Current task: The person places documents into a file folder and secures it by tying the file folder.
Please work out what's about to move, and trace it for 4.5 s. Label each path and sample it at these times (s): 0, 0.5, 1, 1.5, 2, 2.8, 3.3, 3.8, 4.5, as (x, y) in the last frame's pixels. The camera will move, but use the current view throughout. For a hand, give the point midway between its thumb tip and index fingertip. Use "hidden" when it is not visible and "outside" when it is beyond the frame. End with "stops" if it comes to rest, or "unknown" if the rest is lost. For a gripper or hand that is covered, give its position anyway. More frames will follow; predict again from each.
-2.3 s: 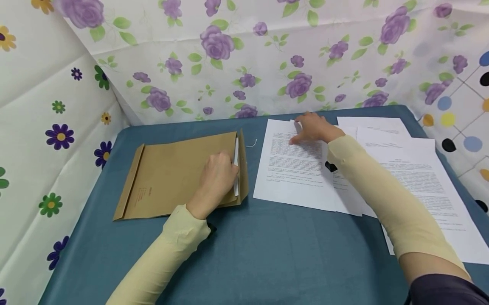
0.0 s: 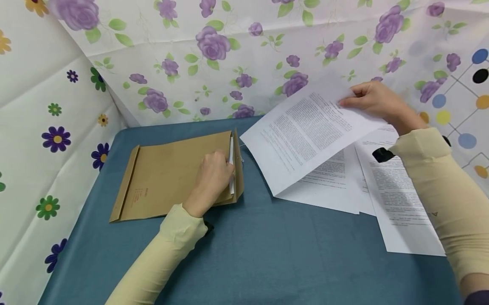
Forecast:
printed white paper sheet: (307, 132) (306, 109) (291, 108) (284, 128) (283, 139) (279, 138) (276, 137) (271, 143) (246, 160)
right hand: (338, 108) (340, 93) (326, 90) (314, 102) (309, 115) (307, 119) (305, 119) (300, 126) (269, 147)

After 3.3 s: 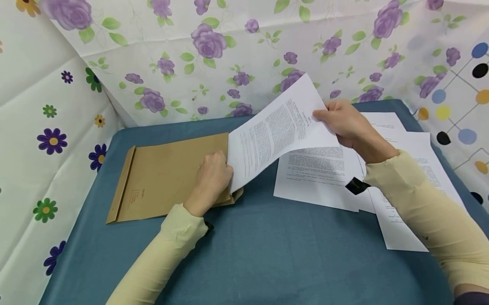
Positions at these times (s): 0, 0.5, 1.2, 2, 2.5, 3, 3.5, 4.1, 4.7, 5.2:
printed white paper sheet: (274, 136) (268, 141) (244, 159) (240, 160) (240, 160) (238, 161) (237, 162) (235, 164) stops
right hand: (303, 117) (298, 124) (266, 145) (261, 150) (257, 151) (252, 153) (247, 154) (235, 162) (237, 167) (233, 169)

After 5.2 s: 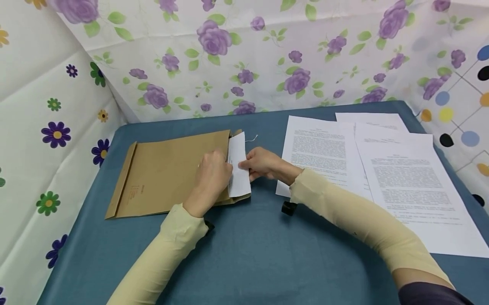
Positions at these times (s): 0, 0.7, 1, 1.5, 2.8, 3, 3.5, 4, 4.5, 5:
right hand: (236, 167) (232, 168) (230, 168) (226, 171) (237, 170) (248, 163) (281, 151) (305, 142) (348, 141) (370, 148)

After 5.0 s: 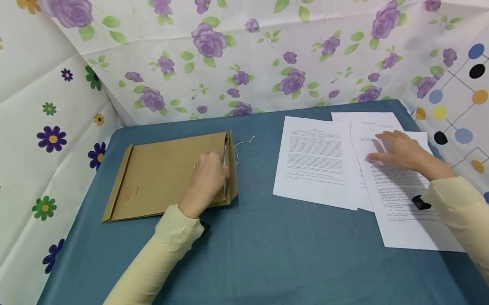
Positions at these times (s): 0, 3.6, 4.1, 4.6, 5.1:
printed white paper sheet: (417, 186) (387, 87) (334, 102) (298, 119) (288, 142)
right hand: (366, 147) (431, 63) (371, 93) (332, 104) (322, 121)

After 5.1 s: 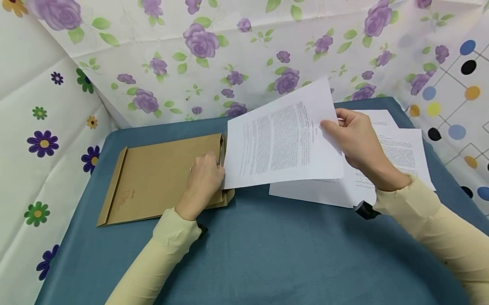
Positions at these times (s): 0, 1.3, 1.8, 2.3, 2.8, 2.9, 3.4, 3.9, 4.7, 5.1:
printed white paper sheet: (280, 142) (268, 158) (259, 157) (242, 161) (234, 164) (234, 164) (233, 165) stops
right hand: (315, 120) (300, 145) (294, 145) (268, 146) (250, 154) (247, 154) (235, 154) (232, 164) (232, 166) (229, 169)

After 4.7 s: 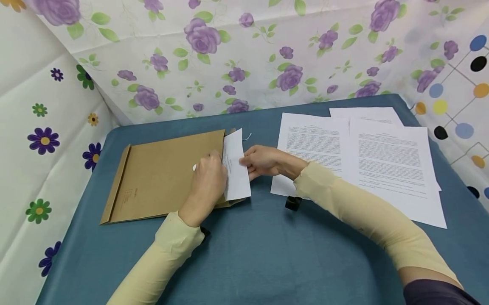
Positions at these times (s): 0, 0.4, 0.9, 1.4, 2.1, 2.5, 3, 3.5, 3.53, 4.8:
printed white paper sheet: (235, 166) (232, 166) (229, 165) (226, 166) (225, 165) (224, 162) hidden hidden hidden hidden
right hand: (234, 164) (230, 167) (230, 172) (227, 173) (224, 175) (231, 168) (259, 153) (288, 134) (289, 133) (297, 125)

